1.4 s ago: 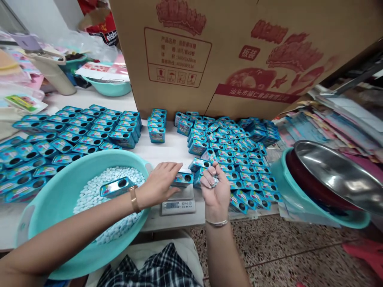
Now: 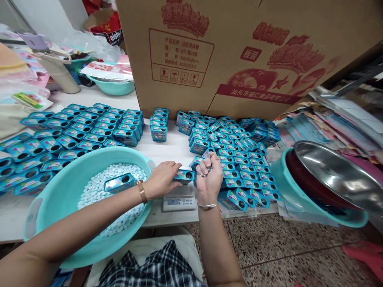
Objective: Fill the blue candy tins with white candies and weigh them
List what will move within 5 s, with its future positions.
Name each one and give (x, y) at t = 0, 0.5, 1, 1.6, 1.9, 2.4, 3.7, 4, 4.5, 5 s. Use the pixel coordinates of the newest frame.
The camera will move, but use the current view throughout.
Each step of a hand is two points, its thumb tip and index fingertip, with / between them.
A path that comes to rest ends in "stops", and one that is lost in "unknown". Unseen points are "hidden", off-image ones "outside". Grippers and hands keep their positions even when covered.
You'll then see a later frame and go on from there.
handful of white candies: (206, 170) (197, 169) (204, 169) (220, 175) (202, 171) (201, 170) (201, 169) (207, 169) (227, 183) (230, 183)
left hand: (181, 184)/(182, 168) (181, 185)/(182, 169) (180, 186)/(181, 169) (176, 183)/(179, 165) (178, 185)/(180, 167) (179, 186)/(181, 168) (182, 186)/(184, 169) (181, 186)/(183, 169) (183, 174)/(182, 170) (193, 175)/(196, 168)
right hand: (213, 154)/(211, 155) (204, 154)/(201, 155) (212, 155)/(211, 156) (228, 161)/(227, 162) (209, 157)/(208, 157) (209, 158)/(208, 157) (206, 158)/(206, 155) (211, 159)/(212, 157) (230, 171)/(231, 170) (233, 172)/(234, 170)

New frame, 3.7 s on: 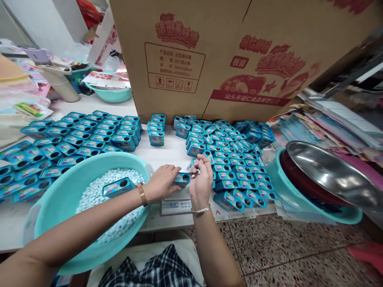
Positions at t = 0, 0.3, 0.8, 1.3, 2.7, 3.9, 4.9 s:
blue candy tin: (181, 179) (182, 180) (182, 179) (184, 178) (173, 139) stops
blue candy tin: hidden hidden hidden hidden (184, 128) (178, 179) (176, 175)
blue candy tin: hidden hidden hidden hidden hidden (158, 184) (128, 201)
handful of white candies: (196, 171) (202, 171) (223, 184) (225, 184) (240, 196) (235, 210) (201, 169)
left hand: (180, 189)/(182, 172) (179, 188)/(180, 172) (180, 176)/(179, 173) (190, 178)/(192, 170) (184, 124)/(183, 120) (161, 193)/(170, 176) (136, 209)/(140, 183)
right hand: (201, 161)/(201, 157) (206, 161)/(207, 159) (225, 172)/(226, 171) (228, 173)/(229, 172) (242, 183)/(241, 182) (235, 197)/(236, 195) (205, 158)/(204, 157)

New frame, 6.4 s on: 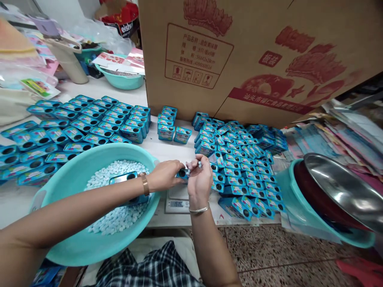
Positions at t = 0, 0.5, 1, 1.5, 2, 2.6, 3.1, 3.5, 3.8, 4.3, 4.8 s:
blue candy tin: (183, 174) (181, 173) (187, 176) (187, 176) (187, 176) (187, 176) (186, 176) (184, 154) (183, 136) (184, 128) (181, 120)
left hand: (184, 181)/(185, 170) (183, 180)/(184, 171) (182, 182)/(184, 161) (118, 200)/(116, 183) (115, 204)/(115, 186) (133, 207)/(136, 188) (180, 186)/(186, 167) (183, 159)/(187, 153) (182, 144)/(186, 139) (190, 127)/(190, 121) (178, 108)/(174, 92)
right hand: (203, 157)/(199, 158) (197, 160)/(195, 158) (247, 184)/(246, 183) (197, 213)/(195, 209) (194, 208)/(192, 208) (218, 181)/(215, 181) (211, 179)/(208, 181) (230, 194)/(227, 195) (227, 193)/(223, 193) unknown

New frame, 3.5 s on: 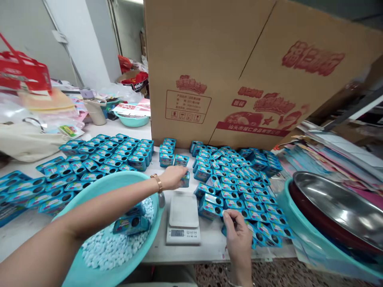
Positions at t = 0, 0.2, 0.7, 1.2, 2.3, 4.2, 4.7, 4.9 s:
blue candy tin: (184, 179) (182, 163) (184, 155) (182, 149) stops
blue candy tin: (131, 225) (131, 225) (131, 225) (131, 225) (78, 237) (190, 203) stops
left hand: (183, 183)/(186, 177) (182, 169)/(185, 165) (188, 154)/(188, 149) (177, 140)/(174, 129) (80, 242)/(86, 226) (182, 198)/(184, 173) (183, 213)/(189, 186) (186, 211)/(186, 199)

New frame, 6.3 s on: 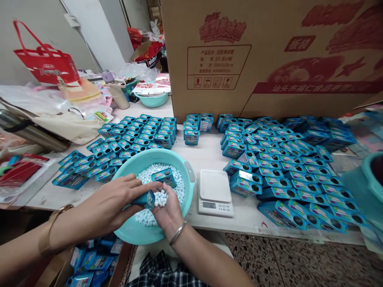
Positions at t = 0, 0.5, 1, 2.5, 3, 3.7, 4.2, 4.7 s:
blue candy tin: (144, 199) (153, 191) (223, 174) (230, 173) stops
handful of white candies: (160, 198) (170, 194) (283, 213) (253, 170) (249, 172) (281, 184) (291, 191) (251, 173)
left hand: (145, 202)/(161, 186) (150, 197)/(162, 176) (220, 178)/(217, 168) (237, 175)/(236, 169) (247, 176)/(247, 175) (230, 131)/(226, 136) (232, 187)/(234, 159) (245, 172)/(248, 169)
right hand: (163, 184)/(160, 184) (171, 180)/(167, 179) (286, 199)/(288, 196) (261, 155)/(259, 155) (255, 157)/(254, 160) (291, 171)/(295, 172) (300, 177)/(303, 177) (256, 160)/(257, 160)

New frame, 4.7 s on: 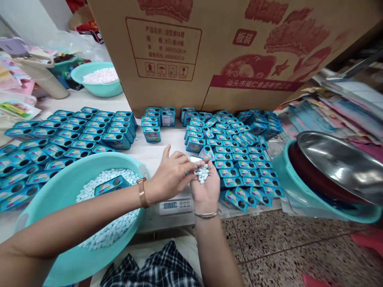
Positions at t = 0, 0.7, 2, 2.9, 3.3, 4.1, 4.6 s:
blue candy tin: (179, 180) (181, 178) (169, 127) (165, 124) stops
blue candy tin: (196, 161) (196, 161) (196, 161) (194, 160) (176, 180) (173, 179) (176, 179)
handful of white candies: (202, 173) (222, 178) (230, 183) (239, 196) (225, 191) (219, 182) (209, 175)
left hand: (194, 175)/(198, 171) (187, 171)/(188, 167) (169, 127)/(171, 124) (188, 161)/(192, 156) (171, 186)/(175, 175) (159, 190)/(157, 161) (177, 188)/(180, 164)
right hand: (207, 159)/(207, 160) (228, 168)/(230, 167) (234, 172)/(237, 170) (244, 181)/(247, 181) (230, 176)/(232, 177) (223, 167)/(222, 167) (214, 160)/(212, 161)

